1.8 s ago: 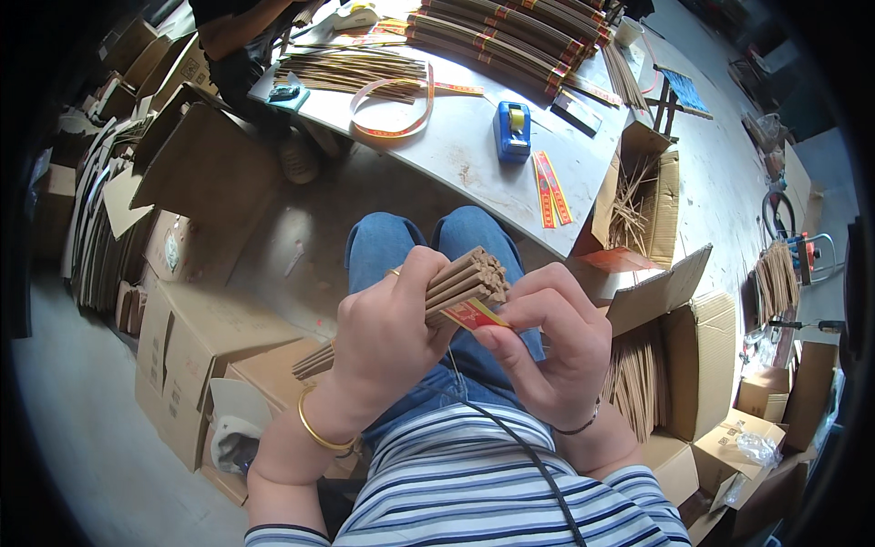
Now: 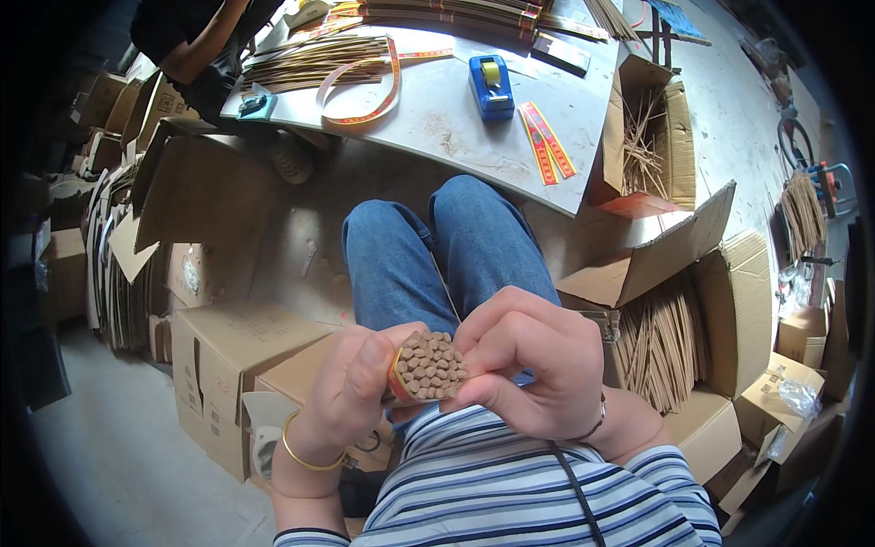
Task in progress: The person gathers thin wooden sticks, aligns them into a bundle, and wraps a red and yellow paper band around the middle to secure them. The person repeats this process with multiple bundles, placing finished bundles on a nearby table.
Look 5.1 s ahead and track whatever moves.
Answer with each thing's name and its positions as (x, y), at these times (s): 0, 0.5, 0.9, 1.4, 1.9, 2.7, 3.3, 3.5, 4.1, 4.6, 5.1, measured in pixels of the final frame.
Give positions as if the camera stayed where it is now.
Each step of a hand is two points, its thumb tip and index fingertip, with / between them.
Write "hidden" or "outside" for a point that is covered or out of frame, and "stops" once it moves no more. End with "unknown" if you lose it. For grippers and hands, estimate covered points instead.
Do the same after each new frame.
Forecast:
bundle of thin brown sticks: (410, 372) (423, 402) (439, 413) (380, 372) (374, 378) (364, 401) (365, 395) (373, 395) (391, 393) (420, 348) (429, 347)
red and yellow paper band: (398, 380) (405, 405) (433, 412) (451, 381) (484, 393) (493, 419) (486, 416) (485, 418) (482, 403) (431, 341) (430, 346)
left hand: (367, 334)/(438, 382) (391, 351)/(454, 418) (422, 378)/(476, 401) (482, 383)/(448, 369) (490, 404)/(456, 377) (466, 417)/(479, 369) (470, 421)/(464, 365) (468, 421)/(466, 366) (485, 416)/(472, 368) (441, 365)/(443, 320) (418, 370)/(451, 327)
right hand: (439, 405)/(472, 372) (449, 436)/(478, 379) (466, 427)/(478, 381) (482, 421)/(477, 351) (489, 413)/(478, 376) (487, 434)/(480, 405) (492, 432)/(482, 416) (496, 430)/(482, 429) (487, 426)/(480, 411) (455, 386)/(480, 364) (459, 390)/(482, 371)

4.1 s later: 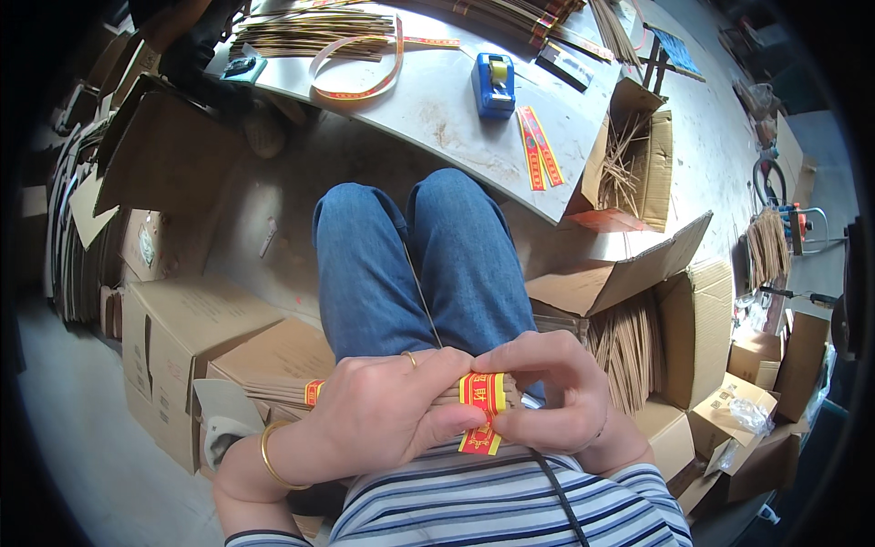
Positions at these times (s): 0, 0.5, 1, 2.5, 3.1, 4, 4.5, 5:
bundle of thin brown sticks: (380, 395) (421, 347) (434, 348) (431, 303) (400, 263) (396, 273) (396, 274) (354, 381)
red and yellow paper band: (481, 408) (436, 341) (436, 347) (443, 296) (415, 255) (417, 257) (419, 257) (415, 270)
left hand: (485, 421)/(467, 371) (452, 368)/(442, 318) (434, 374)/(449, 326) (448, 319)/(461, 250) (418, 265)/(430, 229) (418, 269)/(433, 232) (420, 267)/(437, 231) (409, 277)/(440, 241)
right hand: (484, 432)/(485, 418) (460, 390)/(490, 368) (465, 395)/(493, 376) (470, 320)/(496, 241) (517, 94)/(516, 103) (511, 101)/(502, 107) (506, 107)/(506, 118) (514, 113)/(518, 109)

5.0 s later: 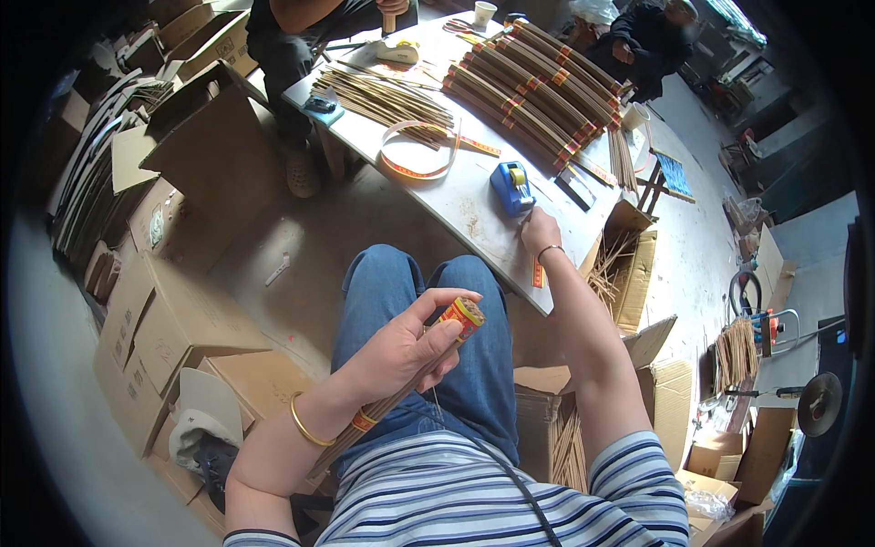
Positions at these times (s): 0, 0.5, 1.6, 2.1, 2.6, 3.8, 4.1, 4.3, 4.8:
bundle of thin brown sticks: (390, 394) (404, 392) (442, 362) (447, 356) (449, 355) (448, 377) (470, 367) (480, 343) (462, 279)
red and yellow paper band: (459, 319) (473, 322) (470, 341) (468, 347) (463, 344) (481, 334) (501, 322) (495, 324) (489, 161)
left hand: (460, 320)/(477, 304) (471, 333)/(484, 298) (477, 369)/(471, 296) (481, 376)/(471, 305) (471, 367)/(466, 309) (468, 327)/(494, 300) (488, 315)/(510, 287) (512, 325)/(516, 294) (444, 107)/(521, 138)
right hand: (526, 221)/(530, 219) (497, 357)/(506, 352) (488, 356)/(501, 349) (486, 365)/(504, 354) (483, 362)/(504, 352) (498, 352)/(488, 322) (512, 348)/(497, 313) (512, 352)/(504, 321) (515, 321)/(489, 247)

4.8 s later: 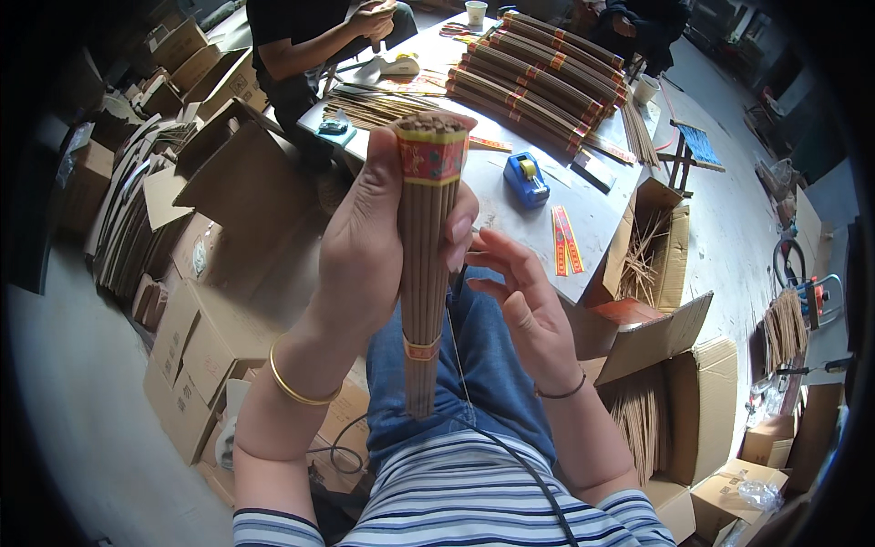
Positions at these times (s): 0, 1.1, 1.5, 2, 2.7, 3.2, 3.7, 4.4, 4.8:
bundle of thin brown sticks: (425, 267) (426, 268) (416, 270) (434, 259) (445, 259) (429, 266) (431, 254) (442, 259) (458, 259)
red and yellow paper band: (432, 156) (348, 132) (339, 130) (363, 111) (379, 116) (366, 118) (356, 119) (384, 125) (398, 129)
left hand: (367, 122)/(471, 127) (392, 157)/(402, 174) (379, 157)/(383, 176) (395, 191)/(450, 212) (446, 246)/(482, 259) (444, 219)/(446, 218) (439, 218)/(448, 217) (458, 230)/(456, 264) (414, 247)/(413, 226)
right hand: (499, 304)/(478, 237) (454, 383)/(465, 374) (457, 415)/(464, 399) (465, 402)/(474, 401) (471, 394)/(481, 397) (459, 393)/(461, 378) (466, 394)/(472, 378) (468, 404)/(474, 402) (484, 382)/(494, 389)

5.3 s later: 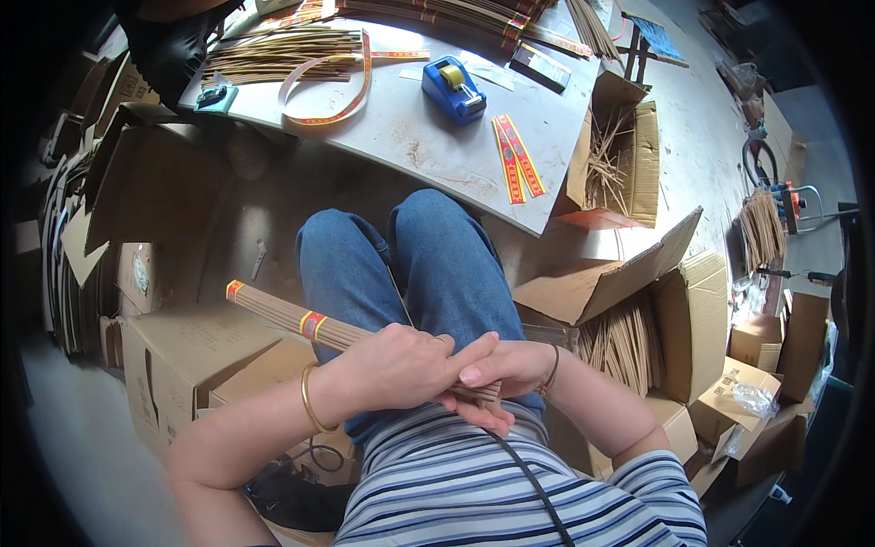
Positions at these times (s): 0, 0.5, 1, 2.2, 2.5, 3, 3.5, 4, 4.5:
bundle of thin brown sticks: (353, 339) (384, 287) (382, 298) (375, 358) (388, 380) (351, 397) (359, 394) (361, 403) (381, 407)
red and yellow paper band: (234, 290) hidden hidden hidden hidden (242, 449) (245, 433) (255, 439) hidden
red and yellow paper band: (524, 156) (515, 151) (515, 149) (439, 334) (431, 434) (423, 434) (421, 426) (411, 421) (405, 433)
left hand: (454, 382)/(486, 337) (434, 295)/(421, 275) (430, 307)/(417, 292) (414, 353)/(398, 337) (442, 385)/(406, 346) (430, 371)/(401, 353) (429, 369)/(399, 344) (443, 413)/(403, 356) (391, 421)/(401, 370)
right hand: (456, 370)/(457, 410) (519, 171)/(536, 165) (515, 165)/(530, 161) (429, 342)/(444, 316) (439, 412)/(465, 391) (434, 418)/(465, 408) (435, 414)/(465, 407) (429, 416)/(463, 412) (435, 439)/(466, 418)

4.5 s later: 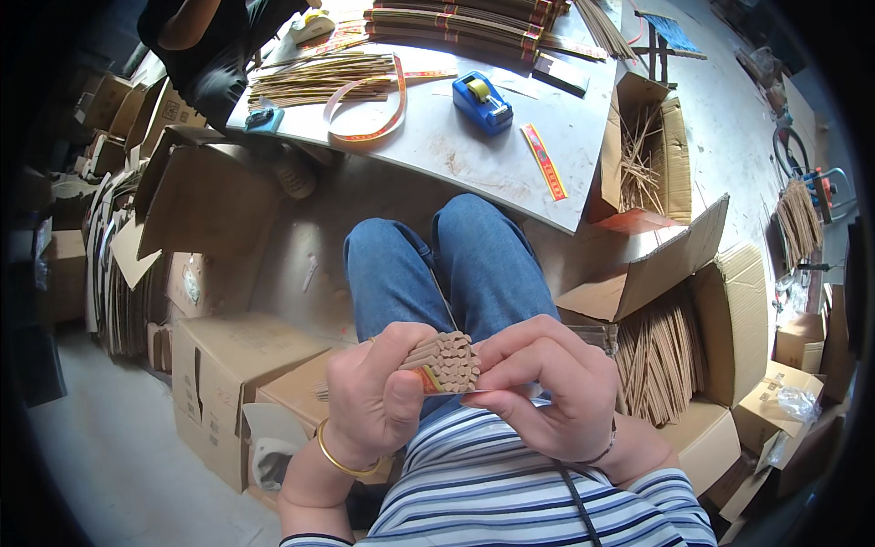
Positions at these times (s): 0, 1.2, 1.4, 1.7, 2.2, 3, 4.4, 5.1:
bundle of thin brown sticks: (413, 369) (431, 405) (430, 408) (430, 417) (433, 434) (436, 455) (374, 398) (367, 412)
red and yellow paper band: hidden hidden hidden hidden hidden hidden (255, 388) (240, 408)
red and yellow paper band: (429, 382) (426, 406) (423, 409) (420, 420) (424, 435) (427, 451) (497, 401) (515, 409)
left hand: (418, 372)/(435, 343) (407, 378)/(461, 398) (407, 378)/(455, 407) (405, 390)/(453, 410) (419, 395)/(452, 442) (427, 413)/(477, 459) (500, 410)/(488, 370) (485, 413)/(485, 374)
right hand: (463, 405)/(493, 384) (469, 428)/(495, 395) (468, 427)/(493, 401) (465, 438)/(491, 403) (470, 456)/(492, 406) (480, 470)/(488, 426) (513, 411)/(498, 384) (518, 418)/(494, 410)

